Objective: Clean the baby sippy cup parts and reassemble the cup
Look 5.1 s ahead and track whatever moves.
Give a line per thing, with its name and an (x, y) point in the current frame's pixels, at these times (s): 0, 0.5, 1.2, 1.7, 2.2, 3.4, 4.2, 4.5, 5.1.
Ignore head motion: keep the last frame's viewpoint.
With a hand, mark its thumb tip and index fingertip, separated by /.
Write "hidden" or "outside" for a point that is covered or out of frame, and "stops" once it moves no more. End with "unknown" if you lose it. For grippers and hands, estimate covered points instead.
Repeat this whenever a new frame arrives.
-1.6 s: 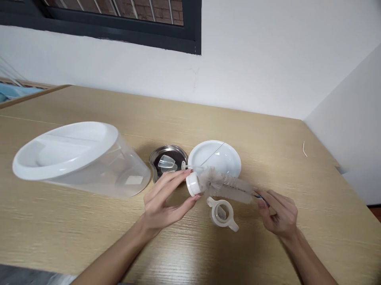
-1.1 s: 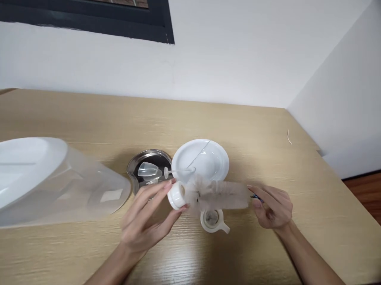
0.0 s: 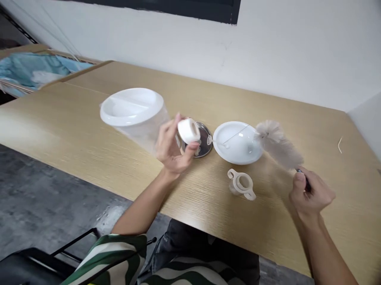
white screw collar ring: (189, 131) (200, 136) (206, 145) stops
bottle brush with blue handle: (288, 155) (293, 159) (295, 161) (300, 148) (279, 161) (268, 166) stops
thin wire straw brush: (235, 135) (235, 135) (235, 135) (235, 135) (235, 135) (235, 133) (211, 125) (197, 129) (199, 137)
clear silicone spout with straw: (211, 140) (211, 140) (211, 140) (211, 140) (213, 140) (204, 137) (210, 140) stops
left hand: (199, 147)/(183, 119) (205, 138)/(202, 127) (210, 148)/(207, 141) (208, 148)/(209, 143) (219, 145)/(217, 131) (210, 138)/(208, 129) (212, 142)/(212, 132) stops
right hand: (296, 174)/(292, 167) (298, 173)/(294, 168) (300, 173)/(296, 167) (309, 163)/(304, 160) (278, 167)/(282, 168) (252, 120)/(257, 127) (320, 73)/(307, 90) (269, 100)/(266, 106) (247, 105)/(242, 115)

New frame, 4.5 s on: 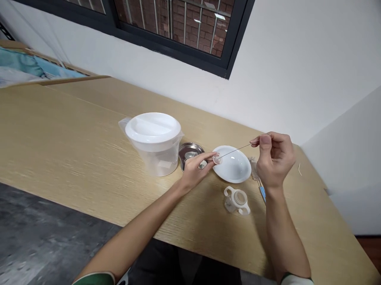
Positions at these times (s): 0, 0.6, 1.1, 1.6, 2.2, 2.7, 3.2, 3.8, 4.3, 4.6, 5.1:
thin wire straw brush: (234, 150) (232, 155) (249, 153) (243, 157) (238, 157) (226, 158) (230, 157) (226, 158) (228, 156) (276, 144) (247, 157)
clear silicone spout with straw: (216, 160) (217, 159) (217, 162) (215, 157) (217, 162) (217, 160) (219, 162) (219, 163) (217, 161) (213, 156) (204, 148)
left hand: (216, 161)/(218, 154) (217, 162)/(216, 153) (215, 164)/(216, 155) (217, 161)/(215, 151) (215, 164)/(216, 155) (217, 164)/(216, 153) (217, 164)/(219, 156) (220, 166)/(221, 154) (217, 165)/(217, 154) (212, 159)/(213, 151) (205, 151)/(202, 143)
right hand: (263, 137)/(261, 140) (251, 138)/(247, 144) (280, 135)/(276, 140) (264, 144)/(261, 146) (255, 144)/(250, 148) (231, 150)/(229, 156) (255, 140)/(253, 144) (235, 145)/(234, 147) (239, 142)/(236, 147) (319, 133)/(310, 132) (259, 138)/(260, 137)

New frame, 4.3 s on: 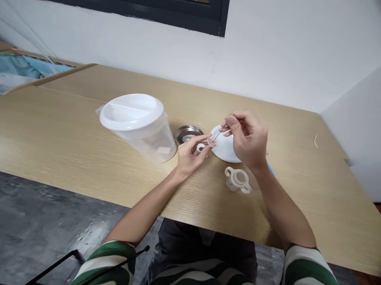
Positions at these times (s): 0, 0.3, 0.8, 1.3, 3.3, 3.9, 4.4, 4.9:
bottle brush with blue handle: (270, 166) (270, 166) (270, 166) (270, 166) (270, 166) (270, 166) (270, 166) (272, 157)
thin wire straw brush: (217, 135) (274, 112) (247, 135) (247, 139) (238, 144) stops
clear silicone spout with straw: (211, 142) (207, 137) (197, 129) (196, 134) (198, 141) stops
left hand: (211, 147)/(210, 135) (207, 141)/(206, 131) (199, 132)/(195, 124) (200, 137)/(195, 129) (212, 173)/(213, 177) (216, 181)/(215, 183) (235, 198)/(235, 162) (245, 190)/(233, 162)
right hand: (228, 117)/(226, 123) (348, 84)/(331, 85) (261, 109)/(262, 108) (263, 113)/(262, 112) unknown

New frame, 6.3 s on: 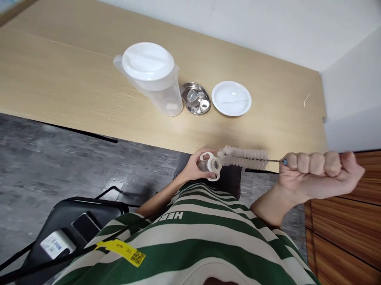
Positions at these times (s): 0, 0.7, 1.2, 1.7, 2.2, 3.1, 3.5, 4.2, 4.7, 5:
bottle brush with blue handle: (263, 160) (258, 132) (257, 127) (256, 132) (249, 138) (274, 140) (284, 145) (276, 149) (245, 144) (248, 141)
clear sippy cup with two handles: (210, 165) (215, 139) (216, 134) (217, 135) (219, 139) (205, 133) (207, 130) (217, 125) (218, 126) (220, 127)
left hand: (216, 176)/(214, 152) (223, 147)/(223, 127) (223, 141)/(222, 123) (222, 141)/(223, 123) (224, 147)/(225, 128) (212, 143)/(205, 120) (215, 139)/(202, 117) (222, 130)/(222, 118) (222, 129)/(222, 119) (223, 130)/(222, 122)
right hand: (354, 157)/(325, 175) (321, 118)/(306, 138) (308, 110)/(297, 129) (306, 120)/(296, 138) (297, 132)/(286, 147) (359, 147)/(326, 160) (332, 149)/(319, 151) (270, 166)/(269, 164) (247, 160)/(242, 157) (253, 155)/(251, 150)

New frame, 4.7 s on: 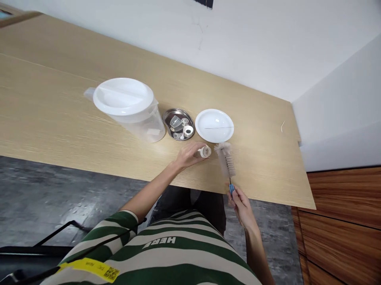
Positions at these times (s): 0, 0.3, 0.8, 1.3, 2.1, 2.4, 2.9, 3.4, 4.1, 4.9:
bottle brush with blue handle: (229, 173) (232, 170) (229, 172) (228, 168) (270, 151) (256, 153) (243, 150) (241, 154) stops
clear silicone spout with straw: (185, 123) (185, 123) (185, 123) (185, 123) (185, 123) (185, 123) (185, 123) (183, 123) (181, 122) (208, 136)
left hand: (206, 157)/(206, 147) (207, 157)/(206, 149) (209, 161)/(208, 153) (207, 160)/(206, 153) (205, 157)/(200, 144) (206, 160)/(198, 143) (209, 164)/(200, 140) (185, 118)/(185, 119) (176, 122)/(182, 119) (206, 133)/(205, 133)
right hand: (232, 192)/(227, 187) (237, 185)/(236, 178) (241, 186)/(240, 178) (242, 176)/(245, 177) (277, 167)/(278, 166) (258, 168)/(257, 164) (239, 163)/(245, 160) (247, 167)/(249, 166) (247, 168)/(246, 169) (246, 168)/(245, 169)

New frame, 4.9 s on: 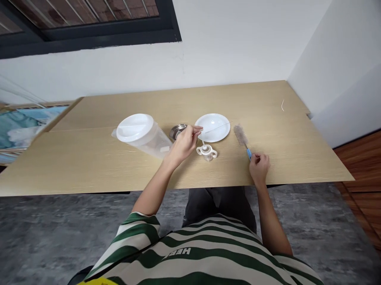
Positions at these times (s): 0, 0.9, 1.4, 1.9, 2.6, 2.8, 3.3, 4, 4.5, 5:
white screw collar ring: (191, 139) (191, 139) (191, 139) (191, 139) (191, 139) (191, 139) (191, 138) (191, 139) (186, 130) (191, 126)
clear silicone spout with straw: (201, 135) (205, 146) stops
left hand: (199, 133)/(198, 134) (209, 151)/(208, 144) (210, 155)/(207, 139) (179, 147)/(184, 141) (187, 140)/(189, 138) (185, 141)/(188, 140) (192, 141)/(195, 136) (190, 143)/(195, 136) (186, 136)/(188, 129) (193, 133)/(193, 129)

